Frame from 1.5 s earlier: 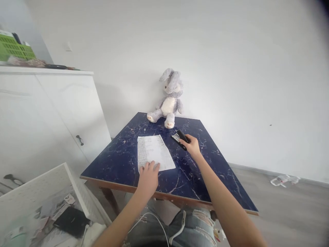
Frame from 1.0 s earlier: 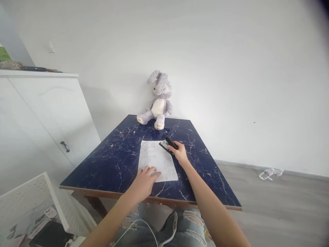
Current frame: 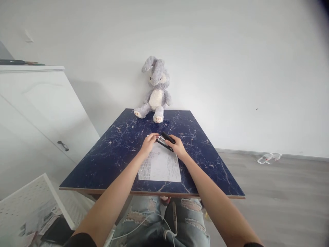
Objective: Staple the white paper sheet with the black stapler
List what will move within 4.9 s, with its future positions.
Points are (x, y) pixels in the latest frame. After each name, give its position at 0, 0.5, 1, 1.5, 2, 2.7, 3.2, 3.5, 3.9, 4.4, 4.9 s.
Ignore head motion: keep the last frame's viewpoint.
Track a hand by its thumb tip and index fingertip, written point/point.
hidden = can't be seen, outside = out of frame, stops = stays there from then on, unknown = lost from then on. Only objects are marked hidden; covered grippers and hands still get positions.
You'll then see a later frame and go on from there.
black stapler: (166, 141) (163, 146) (161, 149) (161, 152) (161, 149) (160, 147) (161, 148) (166, 146) (166, 155) stops
left hand: (156, 133)/(159, 134) (154, 138)/(158, 139) (153, 138)/(157, 140) (147, 133)/(154, 139) (149, 134)/(153, 138) (156, 138)/(153, 136) (156, 141)/(153, 138) (147, 135)/(148, 134) (156, 139)/(155, 136) (164, 145)/(164, 143) (136, 131)/(136, 128)
right hand: (166, 140)/(166, 139) (163, 147)/(161, 142) (170, 147)/(165, 142) (169, 147)/(164, 142) (164, 150)/(162, 145) (165, 145)/(160, 142) (167, 144)/(161, 143) (166, 145)/(169, 143) (165, 145)/(165, 138) (168, 142)/(167, 140) (181, 139)/(183, 138)

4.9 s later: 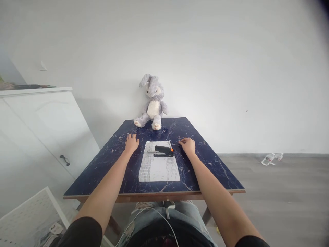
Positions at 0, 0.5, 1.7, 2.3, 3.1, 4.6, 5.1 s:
black stapler: (163, 151) (163, 151) (165, 151) (164, 151) (168, 149) (171, 146) (168, 146)
white paper sheet: (158, 161) (158, 161) (158, 161) (158, 161) (158, 161) (153, 154) (153, 154)
left hand: (137, 138)/(136, 135) (135, 139)/(136, 137) (147, 139)/(150, 138) (156, 153)/(156, 150) (154, 154)/(156, 151) (149, 147)/(149, 144) (141, 147)/(139, 142)
right hand: (180, 142)/(181, 142) (176, 141)/(176, 143) (165, 148)/(165, 149) (165, 151)/(165, 149) (168, 149)/(168, 146) (172, 146)/(173, 144) (171, 146)/(170, 143)

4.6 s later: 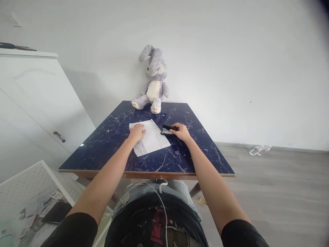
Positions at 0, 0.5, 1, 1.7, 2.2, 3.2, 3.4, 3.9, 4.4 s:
black stapler: (169, 130) (168, 129) (167, 133) (164, 140) (166, 141) (164, 140) (162, 141) (177, 143) (161, 130)
white paper sheet: (149, 137) (149, 137) (147, 138) (147, 138) (141, 136) (140, 135) (140, 135) (144, 135) (157, 148)
left hand: (146, 130)/(146, 127) (138, 129)/(136, 124) (142, 128)/(145, 125) (157, 140)/(158, 133) (154, 135)/(154, 129) (153, 136)/(157, 132) (153, 136)/(154, 131) (156, 137)/(156, 132) (170, 152)/(169, 149)
right hand: (170, 130)/(170, 128) (168, 131)/(168, 128) (167, 134)/(167, 131) (164, 143)/(162, 140) (167, 143)/(164, 136) (158, 135)/(161, 136) (156, 134)/(160, 135) (177, 146)/(176, 143) (160, 130)/(162, 128)

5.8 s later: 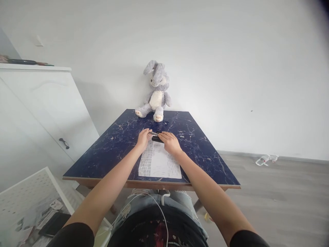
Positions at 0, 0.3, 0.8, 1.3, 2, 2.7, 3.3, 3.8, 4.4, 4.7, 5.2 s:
black stapler: (157, 137) (157, 137) (162, 142) (166, 144) (163, 141) (164, 141) (164, 141) (165, 141) (165, 142) (168, 141) (164, 143)
left hand: (148, 129)/(150, 129) (154, 133)/(153, 134) (142, 129)/(146, 128) (152, 129)/(151, 127) (156, 135)/(157, 135) (156, 138)/(157, 139) (157, 141)/(158, 141) (156, 142)/(158, 142) (155, 143)/(157, 142) (153, 141)/(156, 139) (158, 146)/(159, 141)
right hand: (165, 140)/(157, 136) (161, 140)/(156, 138) (161, 145)/(164, 144) (174, 130)/(176, 137) (162, 142)/(161, 137) (162, 141)/(162, 137) (163, 142)/(162, 138) (163, 142)/(161, 137) (163, 142)/(161, 138) (166, 140)/(165, 136) (161, 144)/(159, 140)

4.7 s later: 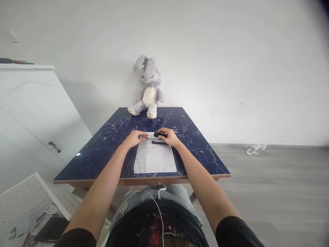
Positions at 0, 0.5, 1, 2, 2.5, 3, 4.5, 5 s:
black stapler: (160, 137) (156, 140) (170, 148) (90, 146) (90, 146) (90, 146) (172, 137) (173, 137)
white paper sheet: (155, 153) (155, 153) (169, 158) (149, 157) (118, 155) (121, 158) (155, 153) (156, 152)
left hand: (146, 139)/(149, 137) (151, 143)/(152, 138) (151, 136)/(155, 137) (141, 145)/(144, 141) (112, 141)/(115, 139) (119, 146)/(121, 141) (156, 139)/(158, 136) (162, 146)/(169, 143)
right hand: (159, 136)/(157, 133) (154, 141)/(152, 137) (172, 145)/(171, 140) (152, 137)/(150, 132) (121, 136)/(118, 133) (136, 142)/(131, 140) (178, 137)/(175, 134) (177, 138)/(174, 136)

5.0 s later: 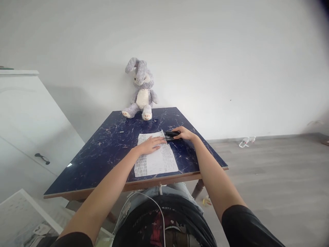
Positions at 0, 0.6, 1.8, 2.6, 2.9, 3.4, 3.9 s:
black stapler: (172, 135) (171, 136) (163, 139) (172, 134) (174, 126) (149, 136) (145, 134)
left hand: (161, 146)/(167, 143) (164, 148)/(169, 142) (163, 151)/(168, 145) (163, 151)/(167, 145) (163, 143)/(163, 140) (145, 128)/(145, 127) (133, 129)/(139, 129)
right hand: (174, 138)/(171, 136) (171, 138)/(169, 136) (166, 132)/(167, 134) (173, 137)/(172, 134) (174, 121)/(176, 122) (154, 131)/(154, 134) (154, 133)/(149, 133)

